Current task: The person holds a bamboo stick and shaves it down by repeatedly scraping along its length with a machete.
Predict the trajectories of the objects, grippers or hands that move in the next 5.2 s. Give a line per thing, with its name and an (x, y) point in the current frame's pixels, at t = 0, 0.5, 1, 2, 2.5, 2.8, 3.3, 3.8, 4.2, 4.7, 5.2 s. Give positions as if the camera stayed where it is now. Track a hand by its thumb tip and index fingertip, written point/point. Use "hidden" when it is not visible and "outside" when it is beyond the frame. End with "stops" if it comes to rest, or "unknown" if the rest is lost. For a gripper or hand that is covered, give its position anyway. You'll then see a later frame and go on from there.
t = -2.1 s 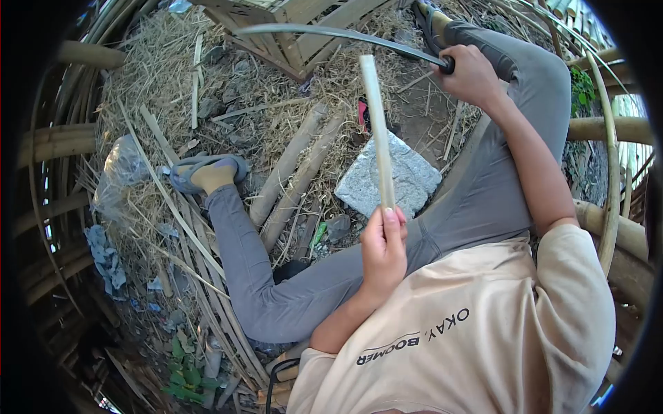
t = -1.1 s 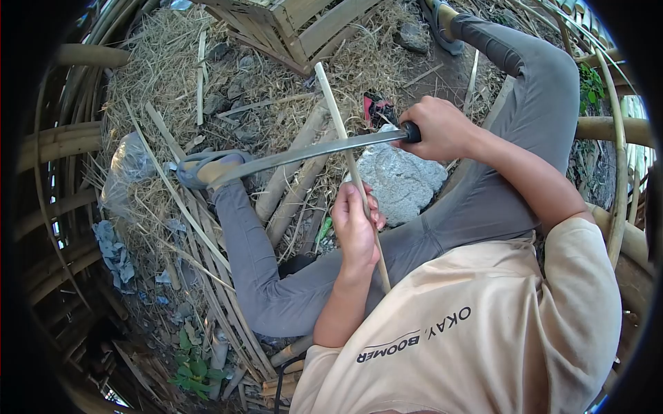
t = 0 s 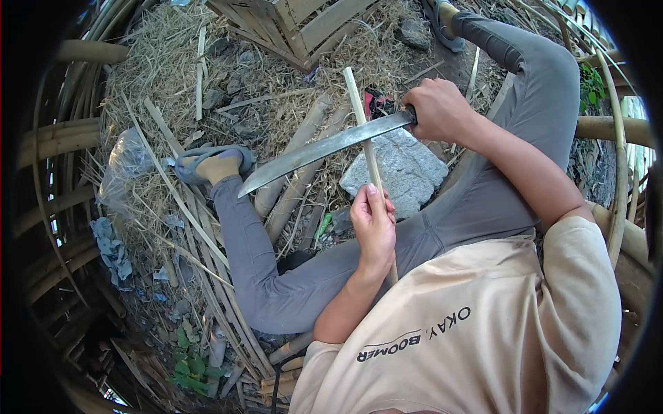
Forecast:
machete with black handle: (337, 143) (339, 71) (336, 116) (351, 152) (354, 146) stops
pale split bamboo stick: (375, 178) (379, 176) (377, 180) (378, 200) (368, 203) (368, 202) (367, 201) (368, 199) (369, 201) (375, 202) (386, 206)
black bag with straps: (294, 262) (294, 262) (294, 262) (294, 262) (294, 262) (294, 262) (294, 262) (294, 262) (294, 262) (294, 262) (271, 286)
left hand: (369, 184)/(385, 194) (374, 184)/(390, 194) (375, 187)/(390, 198) (373, 189)/(384, 194) (366, 194)/(374, 199) (366, 193)/(375, 199) (366, 194)/(375, 198) (365, 192)/(375, 197) (367, 192)/(375, 197) (381, 196)/(363, 195) (268, 288)/(264, 299)
right hand: (421, 121)/(409, 106) (431, 83)/(429, 72) (422, 108)/(421, 97) (412, 179)/(407, 168) (544, 73)/(542, 75) (513, 125)/(537, 137) (512, 127)/(537, 136) (511, 126)/(536, 137) (510, 126)/(534, 137) (553, 4)/(557, 5) (420, 168)/(421, 138)

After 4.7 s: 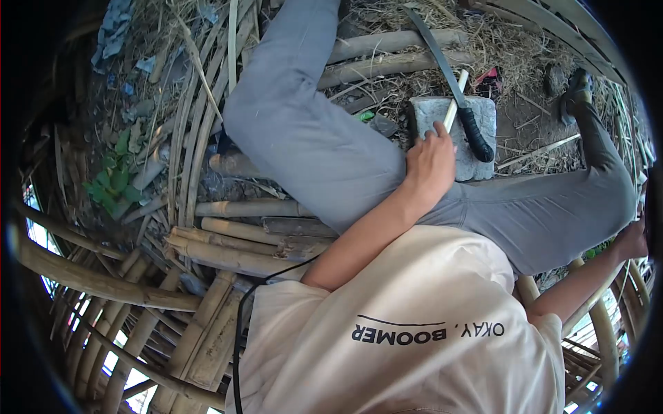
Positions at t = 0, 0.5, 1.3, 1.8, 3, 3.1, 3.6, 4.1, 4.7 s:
machete with black handle: (453, 83) (453, 83) (453, 83) (453, 83) (467, 88) (464, 88) (455, 86) (454, 80) (460, 64)
pale split bamboo stick: (436, 145) (442, 157) (442, 157) (442, 157) (442, 157) (442, 157) (438, 141) (438, 137) (439, 122)
black bag with straps: (224, 140) (262, 136) (168, 246) (202, 272) (266, 169) (266, 168) (313, 165) stops
left hand: (453, 148)/(437, 132) (263, 135)/(247, 144) (134, 287)/(117, 258) (132, 264)/(114, 228) (247, 149)/(235, 150) (256, 147)/(242, 147) (447, 139)/(439, 126) (444, 125)/(446, 131) (438, 104)/(447, 112)

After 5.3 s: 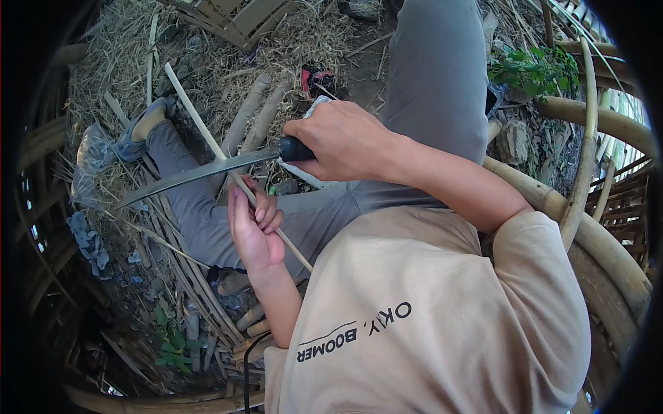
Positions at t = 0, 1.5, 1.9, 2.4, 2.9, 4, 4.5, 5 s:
machete with black handle: (228, 165) (215, 143) (226, 164) (212, 164) (217, 129) (234, 146) (243, 129) (251, 93)
pale split bamboo stick: (234, 176) (232, 185) (239, 181) (241, 169) (250, 157) hidden (275, 140) (273, 134)
left hand: (236, 187)/(250, 178) (241, 207)/(258, 208) (246, 204)/(261, 206) (249, 195)/(264, 195) (255, 182)/(270, 184) unknown
right hand: (300, 160)/(310, 144) (295, 109)/(299, 101) (292, 118)/(291, 108) (295, 124)/(293, 115) (306, 112)/(311, 102) (317, 101)/(313, 89) (331, 85)/(325, 71) (331, 40)/(323, 27)

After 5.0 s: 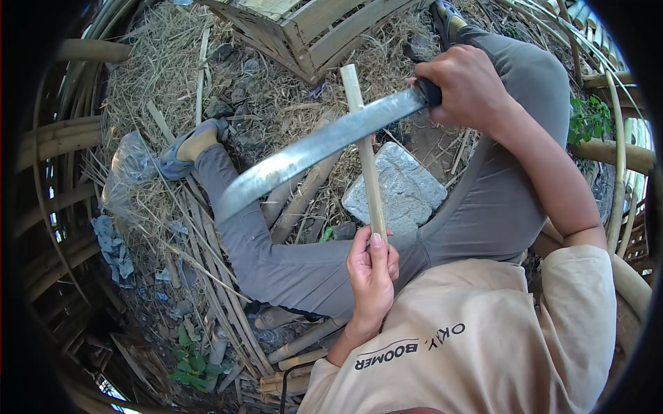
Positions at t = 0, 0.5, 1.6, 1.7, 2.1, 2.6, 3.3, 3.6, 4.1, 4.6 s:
machete with black handle: (337, 135) (343, 120) (329, 110) (320, 120) (315, 61) (308, 149) (374, 19) (288, 155) (309, 158) (314, 64)
pale split bamboo stick: (371, 186) (373, 181) (381, 196) (369, 199) (365, 216) (362, 202) (360, 221) (360, 216) (365, 215) (350, 229)
left hand: (378, 235)/(388, 234) (378, 235)/(391, 234) (387, 259)/(399, 259) (378, 260)/(391, 255) (368, 246)/(369, 234) (372, 229)/(380, 219) (369, 253)/(378, 245) (367, 246)/(377, 234) (373, 247)/(382, 239) (357, 253)/(363, 242)
right hand: (434, 98)/(427, 82) (443, 75)/(439, 63) (444, 96)/(437, 80) (439, 105)/(427, 86) (432, 88)/(437, 74) (418, 131)/(418, 113) (440, 64)/(456, 59) (414, 134)/(419, 124) (418, 123)/(413, 106) (418, 92)/(426, 77)

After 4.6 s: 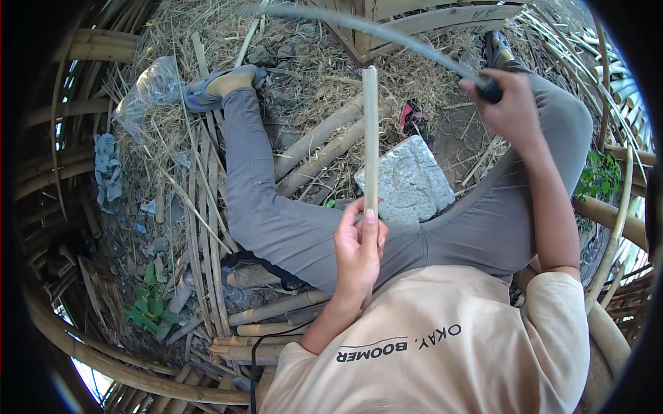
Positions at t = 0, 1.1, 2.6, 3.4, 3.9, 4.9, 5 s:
machete with black handle: (385, 34) (346, 102) (330, 171) (407, 40) (328, 154) (340, 117) (346, 97)
pale split bamboo stick: (371, 186) (392, 177) (379, 162) (387, 175) (386, 165) (396, 170) (392, 173)
left hand: (372, 211)/(379, 204) (393, 213)/(398, 201) (371, 183)/(388, 187) (377, 203)/(391, 211) (377, 186)/(393, 194) (386, 195)/(403, 204) unknown
right hand: (466, 87)/(475, 79) (457, 111)/(450, 90) (427, 153)/(422, 143) (464, 80)/(471, 76) (431, 139)/(425, 121) (440, 120)/(440, 107) (448, 110)/(451, 96)

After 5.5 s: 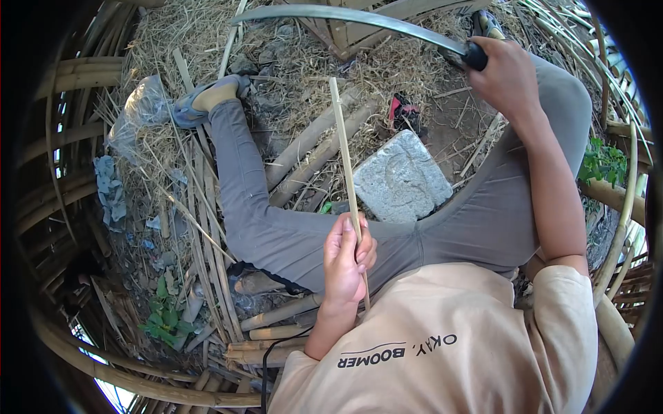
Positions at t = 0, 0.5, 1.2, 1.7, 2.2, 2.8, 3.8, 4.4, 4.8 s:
machete with black handle: (373, 20) (315, 135) (321, 84) (306, 93) (318, 105) (297, 143) (328, 55) (326, 135) (369, 16)
pale split bamboo stick: (351, 195) (378, 181) (361, 163) (361, 165) (364, 171) (352, 190) (361, 206) (375, 196) (379, 215)
left hand: (347, 219)/(365, 225) (370, 222)/(389, 222) (357, 191)/(374, 192) (353, 203)/(371, 204) (354, 212)/(372, 212) (346, 217)/(364, 214) (355, 230)/(370, 229) (374, 226)/(385, 224) (370, 246)/(384, 245)
right hand: (473, 60)/(469, 43) (431, 118)/(426, 101) (443, 97)/(438, 81) (424, 89)/(421, 73) (438, 82)/(427, 62) (412, 129)/(403, 116) (425, 89)/(433, 83) (433, 120)/(423, 106) (463, 62)/(461, 50)

